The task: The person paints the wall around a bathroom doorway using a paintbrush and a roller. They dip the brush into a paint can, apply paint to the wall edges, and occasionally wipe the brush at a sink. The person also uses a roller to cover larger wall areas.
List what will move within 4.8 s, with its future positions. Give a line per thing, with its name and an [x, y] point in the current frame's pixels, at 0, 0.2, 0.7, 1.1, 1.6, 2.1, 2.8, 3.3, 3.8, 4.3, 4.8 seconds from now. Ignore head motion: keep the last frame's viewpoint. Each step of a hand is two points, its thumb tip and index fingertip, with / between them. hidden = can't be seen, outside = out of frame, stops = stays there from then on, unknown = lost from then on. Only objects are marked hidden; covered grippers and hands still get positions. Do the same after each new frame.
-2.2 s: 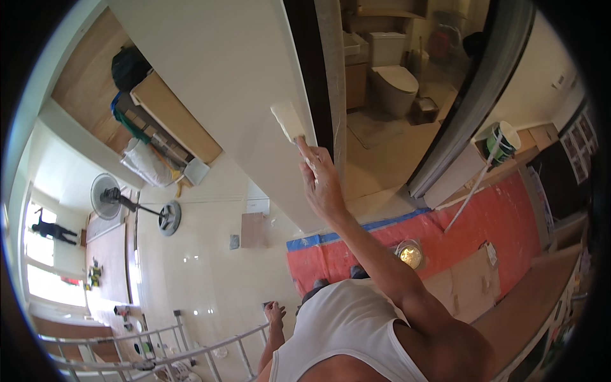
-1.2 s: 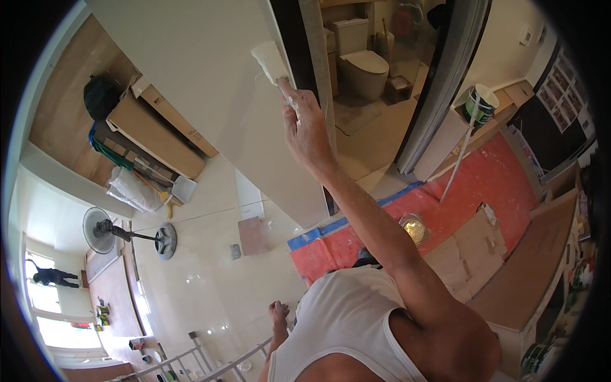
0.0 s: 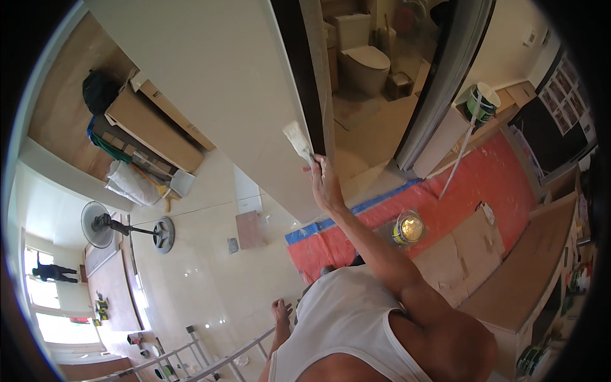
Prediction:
paintbrush: [304, 149] [284, 107] [281, 85] [276, 60] [283, 85] [291, 108] [301, 133] [307, 148] [311, 161] [267, 62] [279, 54]
left hand: [281, 298]/[279, 299] [281, 297]/[279, 298] [283, 294]/[281, 294] [280, 291]/[278, 292] [281, 291]/[279, 292] [279, 295]/[277, 295] [280, 296]/[279, 296] [279, 298]/[278, 299] [279, 298]/[278, 299] [282, 285]/[280, 286] [281, 291]/[279, 292]
right hand: [312, 164]/[312, 153] [294, 123]/[293, 109] [286, 107]/[285, 80] [279, 86]/[280, 58] [287, 111]/[288, 83] [296, 131]/[295, 107] [306, 151]/[305, 132] [310, 163]/[309, 146] [313, 174]/[313, 161] [284, 91]/[278, 62] [286, 86]/[285, 55]

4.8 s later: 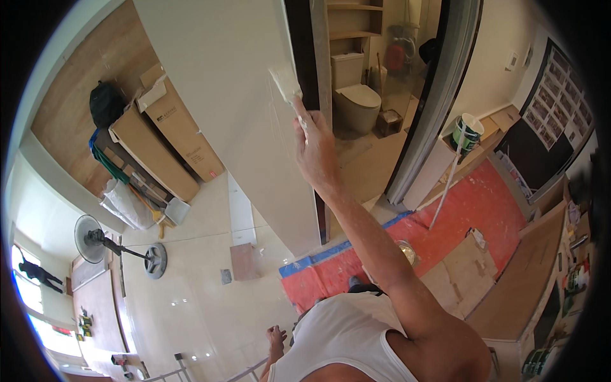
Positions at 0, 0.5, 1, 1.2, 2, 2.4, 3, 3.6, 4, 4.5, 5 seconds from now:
paintbrush: [292, 96] [278, 83] [288, 115] [290, 129] [299, 169] [302, 186] [305, 203] [309, 215] [297, 142] [295, 144] [293, 147]
left hand: [276, 324]/[273, 326] [275, 324]/[270, 323] [270, 324]/[267, 325] [270, 325]/[268, 326] [266, 329]/[265, 330] [258, 333]/[257, 334] [253, 341]/[251, 342] [259, 337]/[258, 338] [267, 329]/[266, 330] stops
right hand: [296, 126]/[297, 98] [281, 113]/[283, 87] [291, 145]/[293, 120] [293, 157]/[295, 133] [301, 190]/[301, 172] [303, 203]/[302, 189] [306, 216]/[305, 204] [314, 224]/[311, 216] [308, 150]/[302, 139] outside [305, 163]/[299, 151]

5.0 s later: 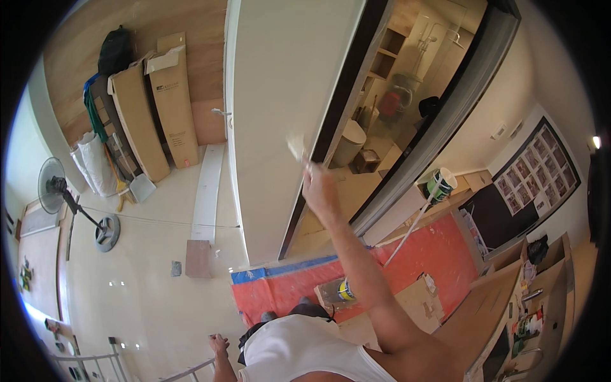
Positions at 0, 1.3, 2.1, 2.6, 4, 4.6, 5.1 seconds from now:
paintbrush: [300, 154] outside outside outside hidden hidden outside
left hand: [217, 333]/[216, 334] [218, 311]/[215, 311] [218, 296]/[215, 297] [220, 299]/[217, 301] [220, 320]/[215, 319] [218, 325]/[213, 323] [216, 327]/[213, 326]
right hand: [306, 171]/[304, 159] outside outside [368, 17]/[367, 12] unknown

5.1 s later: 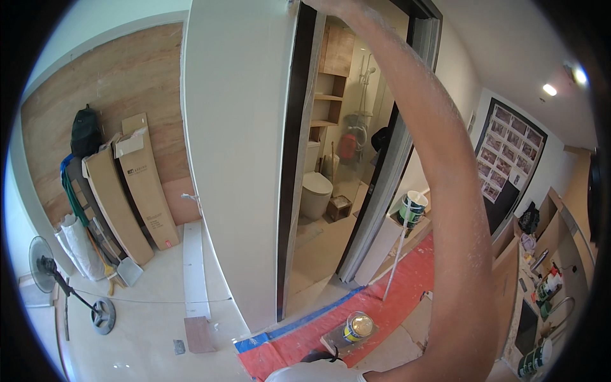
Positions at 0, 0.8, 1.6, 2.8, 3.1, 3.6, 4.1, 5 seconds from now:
paintbrush: [292, 3] [290, 40] [280, 137] outside [295, 1] [290, 44] [287, 103] [279, 216]
left hand: outside outside outside [236, 379]/[233, 380] [236, 378]/[233, 378] [236, 379]/[234, 379] outside outside
right hand: outside [284, 43]/[290, 35] [277, 143]/[281, 135] outside [298, 4]/outside [296, 51]/[296, 44] [293, 112]/[291, 101] [286, 224]/[283, 215]

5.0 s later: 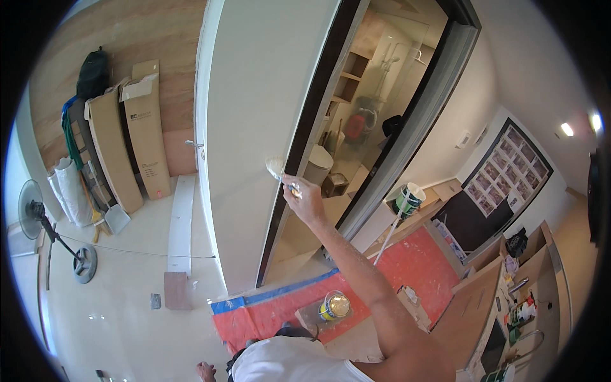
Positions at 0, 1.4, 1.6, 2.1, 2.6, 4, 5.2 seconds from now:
paintbrush: [282, 178] [310, 98] [315, 80] [336, 19] outside outside [278, 168]
left hand: [203, 361]/[202, 360] [202, 356]/[203, 355] [200, 351]/[200, 350] [198, 339]/[198, 338] [197, 331]/[196, 331] [198, 330]/[196, 330] [206, 365]/[205, 364]
right hand: [287, 186]/[286, 177] [317, 101]/[315, 96] [321, 82]/[319, 76] [342, 21]/[341, 16] outside outside [284, 175]/[284, 168]

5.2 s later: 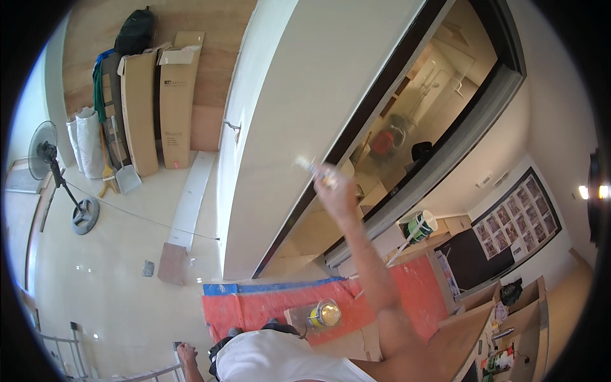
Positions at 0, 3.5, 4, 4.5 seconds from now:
paintbrush: [313, 169] [416, 15] [365, 96] [324, 166]
right hand: [317, 177]/[318, 170] [419, 21]/[420, 15] [367, 105]/[369, 97] [325, 175]/[327, 166]

